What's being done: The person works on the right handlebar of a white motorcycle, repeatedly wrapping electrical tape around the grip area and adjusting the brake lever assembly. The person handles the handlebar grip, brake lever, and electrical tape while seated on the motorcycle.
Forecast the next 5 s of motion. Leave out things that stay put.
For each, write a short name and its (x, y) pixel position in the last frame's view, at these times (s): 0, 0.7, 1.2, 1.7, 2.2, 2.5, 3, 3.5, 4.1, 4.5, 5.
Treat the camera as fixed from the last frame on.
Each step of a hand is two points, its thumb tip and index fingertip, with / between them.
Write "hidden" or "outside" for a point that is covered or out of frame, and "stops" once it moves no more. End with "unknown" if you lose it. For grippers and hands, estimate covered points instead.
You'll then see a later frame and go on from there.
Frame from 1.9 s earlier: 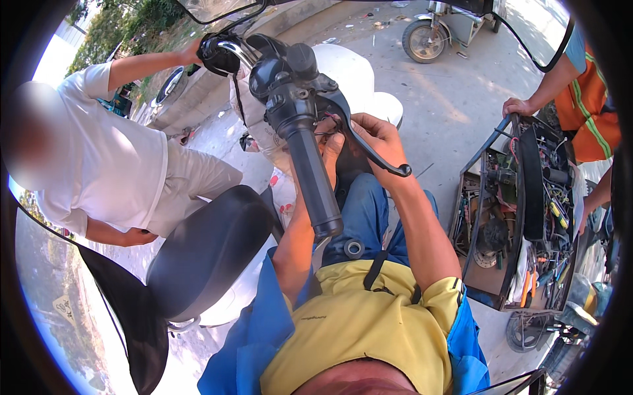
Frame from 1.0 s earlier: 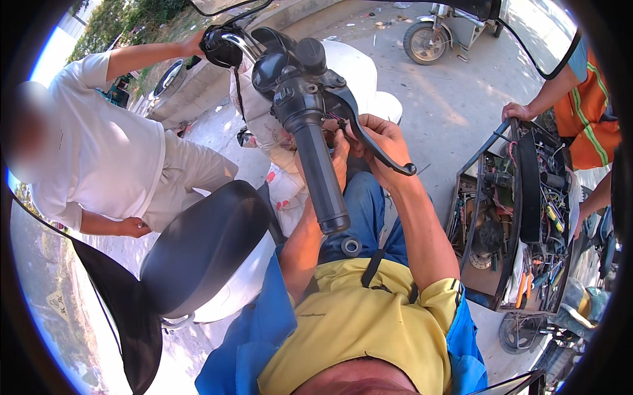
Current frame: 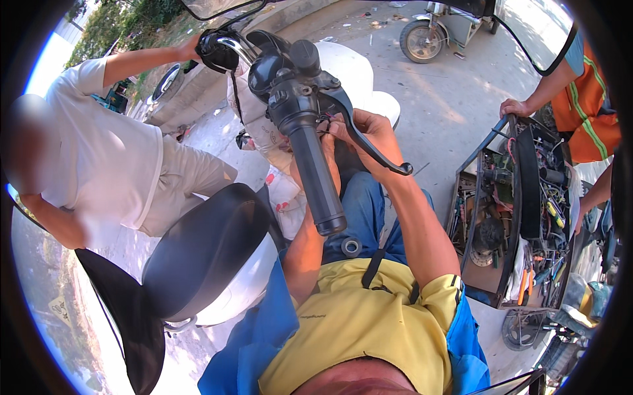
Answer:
thin red and black wires: (325, 122) (323, 126) (323, 124) (327, 122) (323, 126) (312, 129) (321, 127) stops
left hand: (328, 135)/(322, 125) (336, 138)/(328, 134) (332, 134)/(326, 127) (333, 132)/(334, 128) (332, 136)/(334, 134) (315, 137)/(314, 136) (327, 131)/(325, 123) (319, 120)/(318, 120) (305, 114)/(322, 112) (302, 118)/(322, 118) (315, 123)/(322, 120)
right hand: (332, 123)/(331, 125) (331, 124)/(338, 129) (331, 122)/(338, 128) (343, 122)/(339, 124) (330, 120)/(330, 127) (323, 114)/(321, 133) (334, 114)/(326, 125) (334, 128)/(328, 133) (345, 115)/(336, 120) stops

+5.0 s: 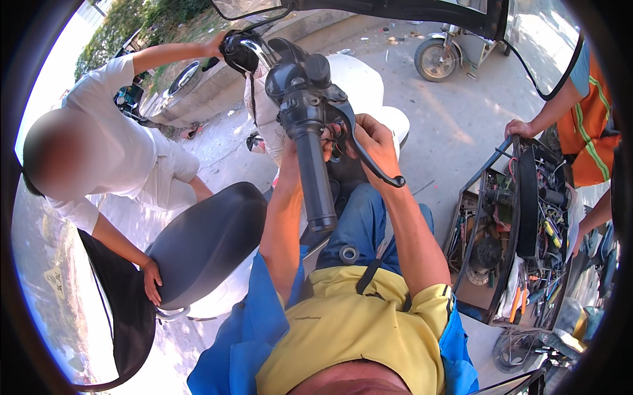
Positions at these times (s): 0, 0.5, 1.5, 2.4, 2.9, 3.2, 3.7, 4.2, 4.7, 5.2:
thin red and black wires: (332, 134) (330, 135) (335, 134) (335, 138) (339, 136) (343, 134) (346, 135) (344, 138) (342, 138) (338, 135)
left hand: (324, 130)/(332, 127) (324, 125)/(327, 121) (348, 143)/(340, 135) (339, 128)/(341, 134) (327, 126)/(337, 128) (337, 124)/(344, 125) (347, 130)/(350, 131) (341, 134)/(343, 133) (330, 128)/(336, 128) (333, 128)/(335, 122)
right hand: (350, 123)/(342, 127) (349, 123)/(342, 126) (355, 132)/(355, 135) (350, 137)/(340, 146) (350, 133)/(348, 129) (349, 138)/(353, 131) (350, 141)/(353, 135) (352, 138)/(346, 135) (348, 131)/(347, 129) (346, 129)/(345, 125)

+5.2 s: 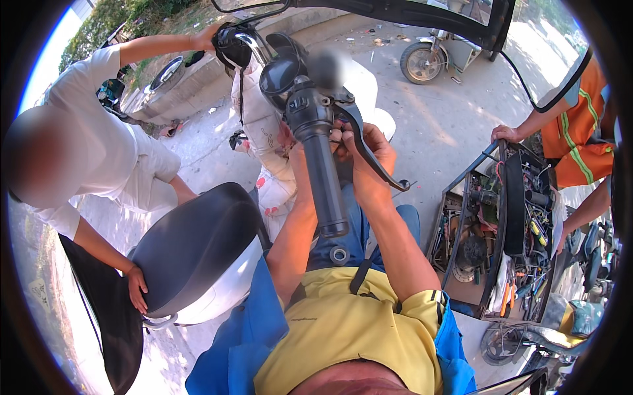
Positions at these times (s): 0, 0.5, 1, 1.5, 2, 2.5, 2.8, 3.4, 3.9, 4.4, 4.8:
thin red and black wires: (337, 136) (335, 138) (337, 138) (333, 138) (328, 135) stops
left hand: (333, 129)/(335, 123) (331, 129)/(333, 129) (330, 132)/(329, 128) (331, 134)/(327, 126) (325, 135)/(326, 128) (321, 129)/(328, 125) (316, 132)/(324, 127) (325, 137)/(325, 129) (322, 136)/(318, 132) stops
right hand: (346, 131)/(345, 127) (345, 136)/(340, 133) (352, 136)/(348, 129) (341, 133)/(340, 136) (334, 130)/(334, 134) (337, 131)/(336, 133) (339, 130)/(336, 129) (335, 130)/(335, 127) (334, 133)/(334, 134) (336, 136)/(336, 136) (337, 131)/(336, 131)

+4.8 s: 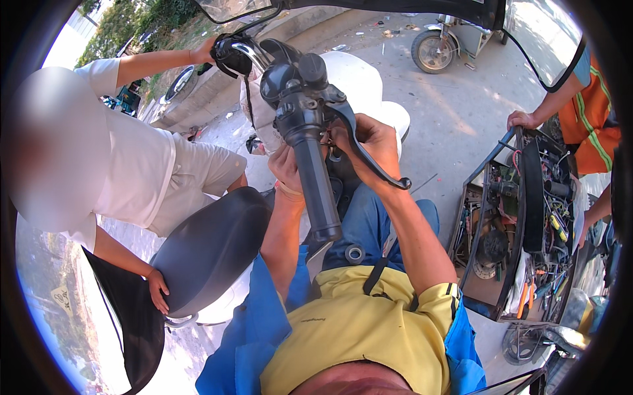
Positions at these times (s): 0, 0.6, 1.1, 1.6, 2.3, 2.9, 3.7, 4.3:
left hand: (322, 139)/(318, 136) (320, 142)/(319, 136) (317, 139)/(319, 130) (320, 131)/(312, 127) (310, 140)/(318, 139) (313, 147)/(308, 144) (306, 132)/(315, 141) (312, 133)/(313, 146)

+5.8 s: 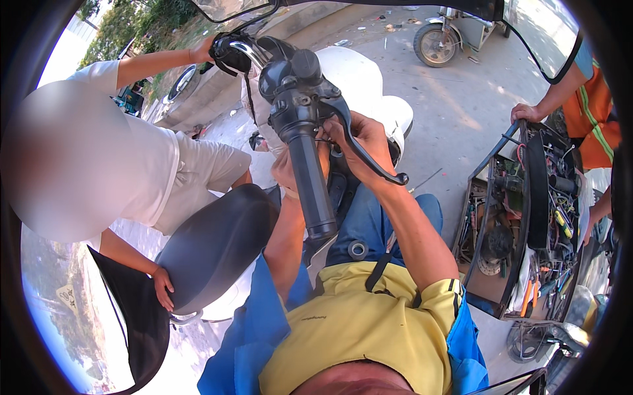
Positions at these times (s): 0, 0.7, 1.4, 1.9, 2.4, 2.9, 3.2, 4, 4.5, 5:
left hand: (318, 138)/(319, 139) (315, 141)/(313, 136) (319, 137)/(321, 133) (321, 135)/(321, 134) (321, 134)/(324, 128) (317, 137)/(318, 130) (326, 134)/(322, 131) (317, 123)/(319, 122) (326, 125)/(325, 122) (331, 117)/(332, 124)
right hand: (328, 122)/(325, 128) (329, 125)/(329, 129) (327, 123)/(323, 126) (329, 123)/(324, 126) (337, 128)/(331, 128) (332, 126)/(326, 126) (335, 127)/(326, 128) (341, 124)/(333, 125) (339, 130)/(336, 128) (340, 131)/(341, 135)

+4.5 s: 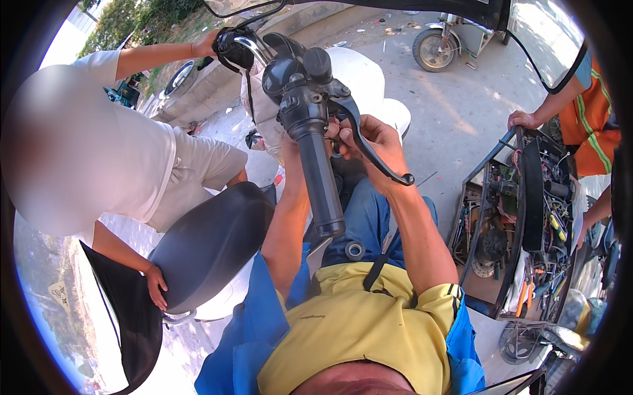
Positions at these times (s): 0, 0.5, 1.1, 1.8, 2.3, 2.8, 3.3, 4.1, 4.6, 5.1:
black electrical tape roll: (355, 250) (355, 250) (355, 250) (355, 250) (355, 250) (355, 250) (355, 250) (355, 250) (353, 250) (340, 231)
left hand: (330, 125)/(329, 122) (336, 117)/(336, 123) (337, 125)/(335, 117) (329, 126)/(328, 112) (328, 125)/(328, 113) (332, 125)/(331, 117) (330, 131)/(330, 121) (312, 150)/(312, 138) (331, 237)/(332, 234) (337, 243)/(332, 232)
right hand: (344, 130)/(340, 128) (345, 131)/(345, 134) (345, 129)/(341, 131) (339, 119)/(333, 131) (342, 122)/(338, 136) (344, 119)/(342, 133) (344, 119)/(341, 136) (369, 159)/(366, 164) (362, 261)/(359, 251) (351, 242)/(353, 237)

